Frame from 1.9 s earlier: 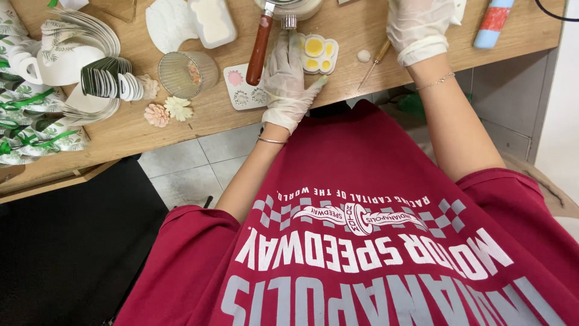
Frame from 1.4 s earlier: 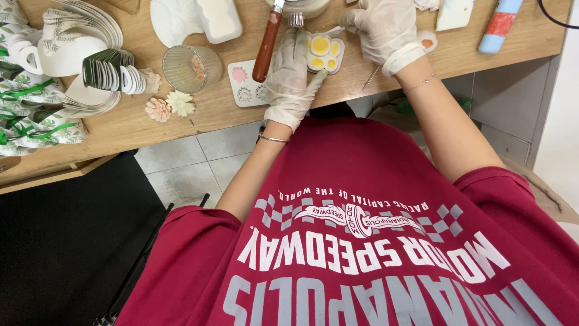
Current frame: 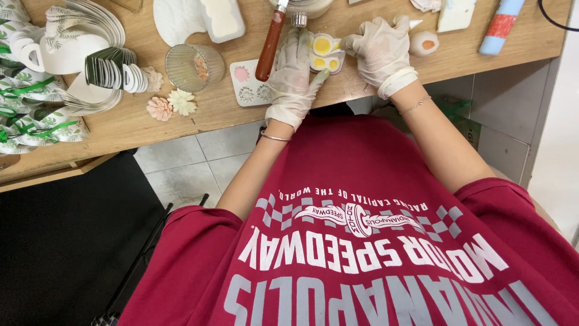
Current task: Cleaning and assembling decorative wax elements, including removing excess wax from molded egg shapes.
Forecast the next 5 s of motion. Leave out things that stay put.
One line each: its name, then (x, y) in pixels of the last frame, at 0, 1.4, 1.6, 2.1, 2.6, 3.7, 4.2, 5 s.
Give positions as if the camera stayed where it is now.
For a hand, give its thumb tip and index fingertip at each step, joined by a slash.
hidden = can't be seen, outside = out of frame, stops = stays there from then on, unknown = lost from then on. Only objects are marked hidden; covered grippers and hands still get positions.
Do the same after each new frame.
white silicone mold with yellow wax ovals: (325, 53) (326, 52) (326, 53) (336, 62) (339, 64) (339, 64) (338, 63) (326, 58)
small spatula with yellow handle and white blade: (342, 44) (358, 38) (366, 57) (345, 95) (343, 94) (334, 91) (330, 92) outside
left hand: (328, 72)/(304, 29) (318, 79)/(309, 26) (322, 79)/(309, 35) (330, 84)/(316, 75) (325, 81)/(315, 83) (324, 75)/(324, 71) (321, 76)/(323, 73) outside
right hand: (356, 49)/(347, 52) (370, 41)/(361, 35) (366, 63)/(364, 48) (345, 98)/(340, 80) (342, 99)/(339, 87) (338, 97)/(335, 87) (330, 93)/(328, 86) (436, 7)/outside

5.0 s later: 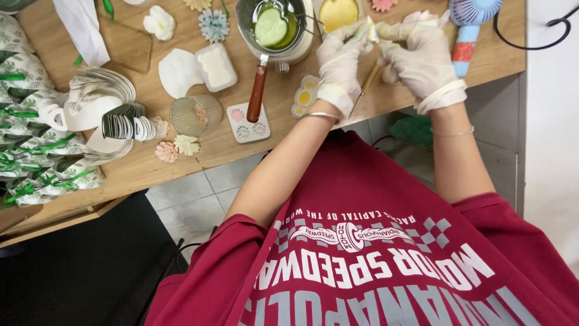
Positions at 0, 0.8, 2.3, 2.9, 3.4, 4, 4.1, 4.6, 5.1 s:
white silicone mold with yellow wax ovals: (306, 96) (306, 96) (306, 96) (312, 91) (314, 93) (313, 90) (312, 90) (312, 88) (303, 74)
small spatula with yellow handle and white blade: (379, 41) (362, 13) (316, 115) (304, 119) (304, 119) (306, 120) (304, 118) (304, 115) (302, 110)
left hand: (366, 31)/(364, 22) (342, 6)/outside (284, 113)/(278, 96) (297, 112)/(296, 97) stops
right hand: (382, 48)/(376, 34) (367, 14)/outside (318, 120)/(312, 105) (302, 124)/(300, 115) (302, 122)/(300, 113) (306, 123)/(306, 112) (304, 121)/(304, 112) (304, 119)/(301, 113) (305, 118)/(302, 107)

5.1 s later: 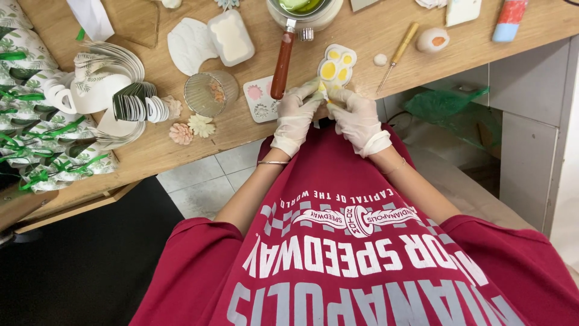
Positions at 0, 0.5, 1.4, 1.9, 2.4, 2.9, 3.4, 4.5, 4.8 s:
small spatula with yellow handle and white blade: (327, 98) (384, 17) outside outside outside outside outside outside outside
left hand: (323, 97)/(319, 82) (378, 12)/outside outside outside outside outside outside outside outside
right hand: (330, 107)/(326, 94) (385, 27)/(382, 12) outside outside outside outside outside outside outside

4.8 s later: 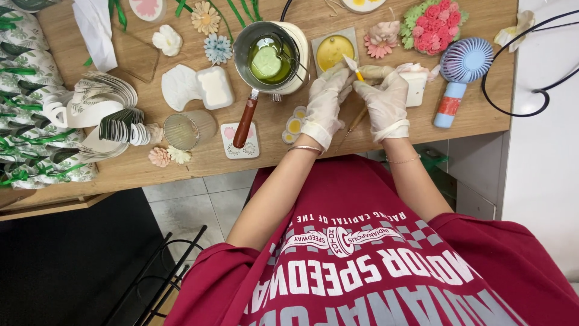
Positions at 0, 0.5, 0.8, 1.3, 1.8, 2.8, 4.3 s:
white silicone mold with yellow wax ovals: (296, 125) (296, 125) (296, 125) (296, 125) (296, 125) (296, 125) (287, 133)
small spatula with yellow handle and white blade: (358, 74) (350, 85) (345, 89) (351, 82) (347, 83) (352, 65) (293, 162)
left hand: (338, 69)/(345, 64) (347, 74)/(352, 67) (342, 70)/(351, 66) (348, 71)/(355, 59) (339, 63)/(354, 60) (314, 58)/(333, 57) (274, 157)/(276, 130)
right hand: (353, 85)/(360, 73) (344, 92)/(353, 87) (338, 95)/(350, 89) (342, 87)/(353, 81) (340, 90)/(353, 84) (349, 69)/(353, 65) (292, 169)/(291, 152)

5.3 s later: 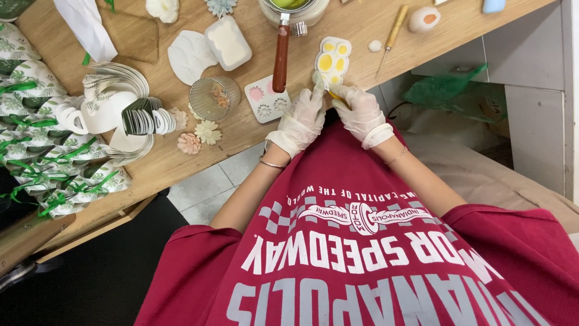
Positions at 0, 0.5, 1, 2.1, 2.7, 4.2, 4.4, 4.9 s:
white silicone mold with yellow wax ovals: (331, 62) (327, 63) (323, 63) (359, 16) outside outside outside outside
small spatula with yellow handle and white blade: (332, 93) outside (362, 60) outside outside outside outside outside
left hand: (321, 111)/(321, 84) (373, 5)/outside (315, 74)/(304, 57) (358, 25)/(354, 19) outside outside outside outside
right hand: (336, 101)/(332, 86) outside (348, 71)/(348, 64) outside outside outside outside outside

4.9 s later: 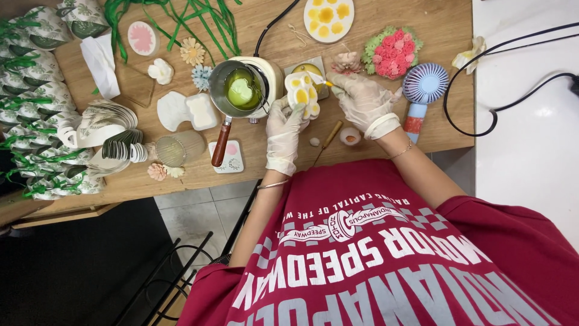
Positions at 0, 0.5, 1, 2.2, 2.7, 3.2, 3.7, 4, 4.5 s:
white silicone mold with yellow wax ovals: (302, 94) (303, 96) (303, 97) (303, 100) (304, 99) (296, 88) (290, 79) (291, 80) (307, 95)
small spatula with yellow handle and white blade: (328, 83) (329, 87) (331, 84) (326, 90) (325, 85) (335, 101) (320, 103) (319, 107) (317, 86)
left hand: (303, 104)/(297, 96) (303, 104)/(297, 96) (304, 105)/(298, 97) (304, 105)/(299, 101) (303, 106)/(298, 100) (298, 100)/(291, 93) (295, 96)/(282, 84) (293, 95)/(284, 85) (303, 107)/(297, 95)
right hand: (336, 93)/(329, 76) (340, 98)/(331, 79) (341, 96)/(333, 75) (331, 99)/(333, 88) (334, 93)/(336, 88) (339, 112)/(333, 99) (329, 109)/(324, 93) (329, 109)/(325, 94) (336, 89)/(316, 69)

